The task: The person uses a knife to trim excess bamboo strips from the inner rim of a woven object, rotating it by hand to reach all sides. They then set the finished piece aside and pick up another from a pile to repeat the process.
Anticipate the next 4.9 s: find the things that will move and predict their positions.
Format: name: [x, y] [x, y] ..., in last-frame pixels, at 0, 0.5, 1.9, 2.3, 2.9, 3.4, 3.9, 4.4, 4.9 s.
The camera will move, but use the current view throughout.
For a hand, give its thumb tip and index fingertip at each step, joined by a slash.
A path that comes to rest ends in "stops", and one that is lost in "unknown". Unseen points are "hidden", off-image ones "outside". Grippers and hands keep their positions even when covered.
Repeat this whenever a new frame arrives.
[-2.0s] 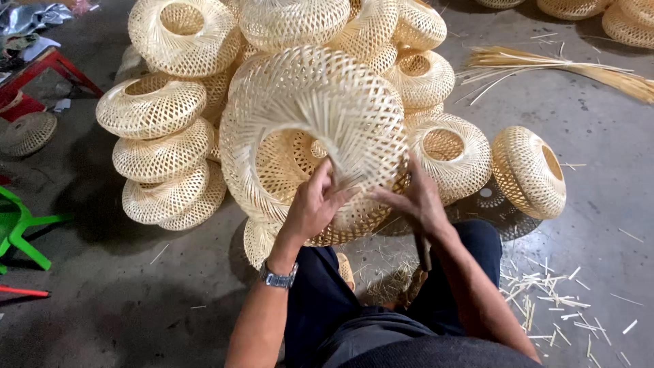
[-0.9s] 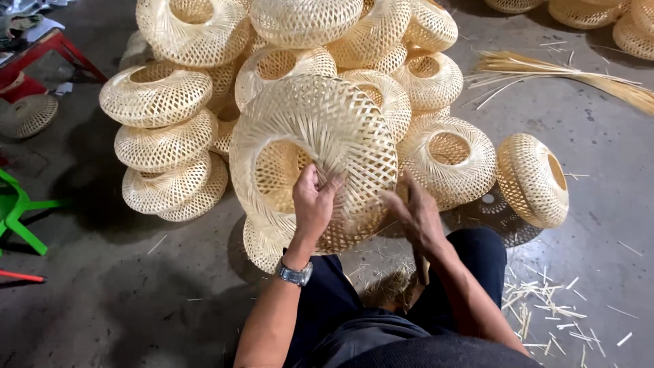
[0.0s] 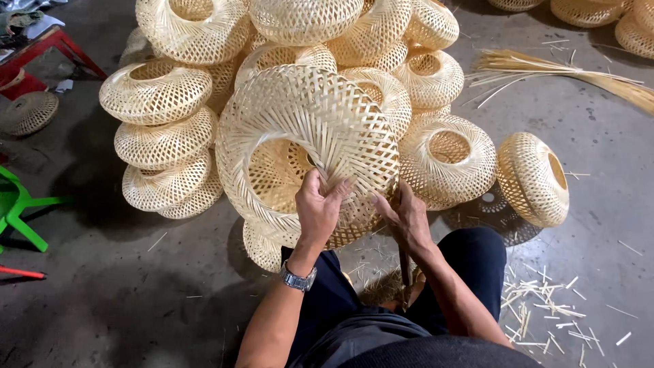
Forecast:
round woven bamboo lampshade: [308, 156] [301, 151] [313, 183] [301, 174] [297, 167] [294, 160] [300, 169] stops
long dark knife: [403, 243] [416, 224] [410, 249] [422, 234] [404, 217] [409, 217] [398, 227] [411, 218] [407, 215]
left hand: [347, 179]/[335, 177] [346, 188]/[335, 178] [305, 177]/[302, 198] [326, 170]/[319, 167] [344, 182]/[330, 159] [340, 185]/[327, 163] [327, 175]/[328, 185] [329, 182]/[324, 198] [333, 186]/[319, 204]
right hand: [375, 197]/[388, 189] [384, 182]/[408, 158] [373, 227]/[393, 182] [389, 190]/[405, 163] [371, 182]/[395, 146] [375, 172]/[389, 149] [376, 187]/[383, 167] [389, 168]/[397, 150] [380, 173]/[387, 164]

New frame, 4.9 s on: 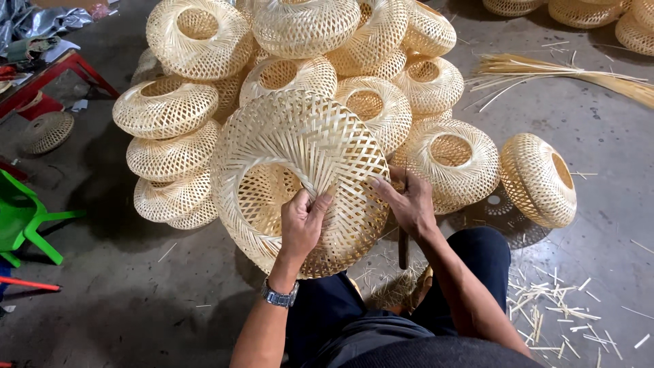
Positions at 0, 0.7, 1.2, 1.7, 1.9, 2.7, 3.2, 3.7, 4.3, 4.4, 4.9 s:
round woven bamboo lampshade: [300, 183] [299, 172] [296, 165] [289, 166] [306, 186] [327, 201] [317, 188] [295, 181] [294, 181] [299, 183] [308, 188]
long dark knife: [404, 221] [401, 226] [394, 226] [421, 218] [423, 213] [410, 227] [432, 248] [423, 248] [404, 206] [402, 198] hidden
left hand: [329, 195]/[317, 212] [314, 171]/[300, 179] [327, 175]/[310, 175] [337, 200]/[323, 172] [339, 225]/[335, 195] [339, 175]/[335, 185] [343, 179]/[341, 170] [334, 188]/[331, 178] [344, 198]/[344, 184] [341, 206]/[345, 184] [347, 245]/[345, 237]
right hand: [375, 180]/[383, 171] [385, 188]/[383, 168] [379, 191]/[377, 174] [397, 154]/[389, 156] [370, 178]/[390, 153] [370, 234]/[402, 168] [412, 210]/[421, 192] [411, 198]/[413, 209] [370, 203]/[389, 162] [364, 202]/[388, 150] [361, 211]/[389, 134]

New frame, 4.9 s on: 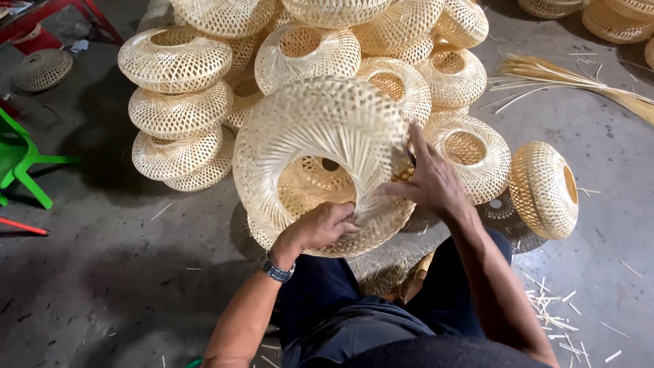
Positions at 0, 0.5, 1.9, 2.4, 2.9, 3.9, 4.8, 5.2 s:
round woven bamboo lampshade: [324, 166] [338, 181] [333, 170] [327, 166] [329, 172] [327, 181] [330, 123] [326, 156]
long dark knife: hidden hidden [463, 223] [439, 203] hidden hidden [460, 203] [426, 222]
left hand: [355, 229]/[353, 221] [346, 159]/[342, 163] [370, 211]/[366, 177] [371, 227]/[366, 196] [364, 242]/[367, 216] [349, 212]/[345, 193] [373, 189]/[356, 187] [329, 140]/[319, 160]
right hand: [377, 197]/[418, 121] [388, 215]/[434, 161] [421, 190]/[447, 155] [396, 192]/[437, 149] [387, 199]/[432, 140] [387, 214]/[416, 160] [410, 172]/[443, 117] [382, 198]/[409, 151]

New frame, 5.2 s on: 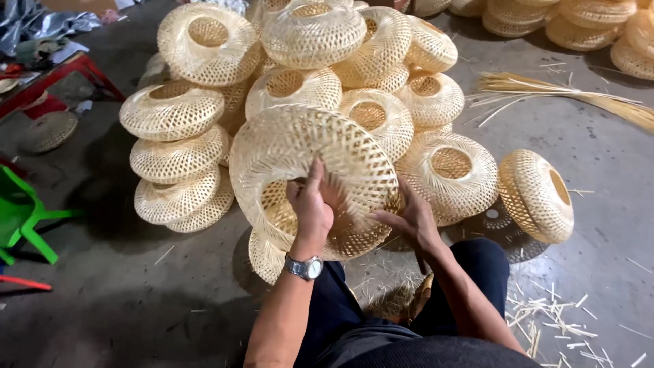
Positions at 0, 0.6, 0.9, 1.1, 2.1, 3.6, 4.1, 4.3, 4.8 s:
round woven bamboo lampshade: [314, 181] [295, 172] [285, 178] [280, 180] [307, 190] [311, 187] [309, 175] [305, 177] [290, 160]
long dark knife: [415, 233] [406, 211] [401, 200] [397, 200] [457, 172] [424, 180] [418, 207] [420, 210] [407, 202]
left hand: [315, 165]/[307, 185] [340, 185]/[331, 176] [346, 192]/[338, 184] [341, 198]/[334, 182] [337, 204]/[336, 190] [341, 210]/[341, 188] [300, 163]/[294, 177] [303, 165]/[299, 178] [318, 166]/[310, 169]
right hand: [370, 214]/[391, 168] [395, 184]/[409, 155] [375, 191]/[380, 157] [367, 190]/[378, 150] [436, 149]/[440, 119] [390, 197]/[369, 179] [379, 187]/[386, 163] [379, 180]/[394, 164] [369, 174]/[370, 163]

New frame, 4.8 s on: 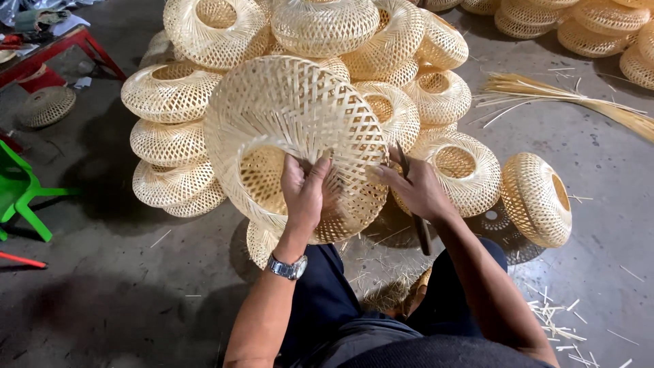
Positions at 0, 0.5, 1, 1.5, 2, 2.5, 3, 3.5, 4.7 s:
round woven bamboo lampshade: [296, 150] [298, 149] [300, 159] [291, 155] [293, 142] [292, 138] [295, 138] [296, 138] [301, 159]
long dark knife: [413, 198] [417, 193] [409, 211] [421, 216] [418, 194] [417, 200] [421, 200] [419, 191] [406, 229]
left hand: [325, 158]/[316, 161] [330, 167]/[323, 156] [315, 153]/[313, 150] [329, 162]/[316, 149] [344, 179]/[335, 162] [350, 182]/[341, 160] [351, 183]/[342, 164] [348, 187]/[342, 173] [320, 149]/[314, 144]
right hand: [376, 168]/[377, 158] [385, 160]/[393, 138] [384, 169]/[378, 177] [408, 167]/[400, 181] [378, 151]/[394, 125] [376, 166]/[398, 122] [387, 158]/[397, 128] [392, 157]/[394, 137] [382, 183]/[387, 162]

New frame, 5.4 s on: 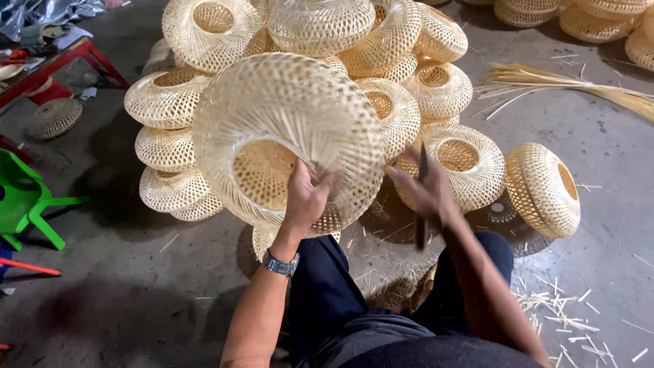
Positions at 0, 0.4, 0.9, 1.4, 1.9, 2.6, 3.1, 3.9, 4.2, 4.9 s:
round woven bamboo lampshade: [289, 145] [308, 149] [309, 156] [314, 147] [321, 169] [328, 160] [319, 162] [322, 189] [321, 196] [317, 190]
long dark knife: [421, 196] [413, 195] [417, 215] [438, 185] [412, 209] [420, 254] [406, 261] [411, 237] [407, 243] [404, 247]
left hand: [334, 172]/[324, 165] [334, 159]/[322, 161] [352, 176]/[341, 159] [346, 216]/[341, 190] [314, 188]/[317, 212] [284, 167]/[297, 150] [271, 183]/[295, 174] [247, 236]/[245, 213] [249, 235]/[223, 231] [359, 210]/[307, 177]
right hand: [389, 169]/[403, 153] [377, 183]/[398, 139] [391, 192]/[406, 164] [383, 166]/[406, 104] [366, 203]/[402, 146] [406, 206]/[395, 213] [409, 209]/[381, 223] [404, 211]/[407, 219] [395, 219]/[394, 218] [386, 217]/[386, 211]

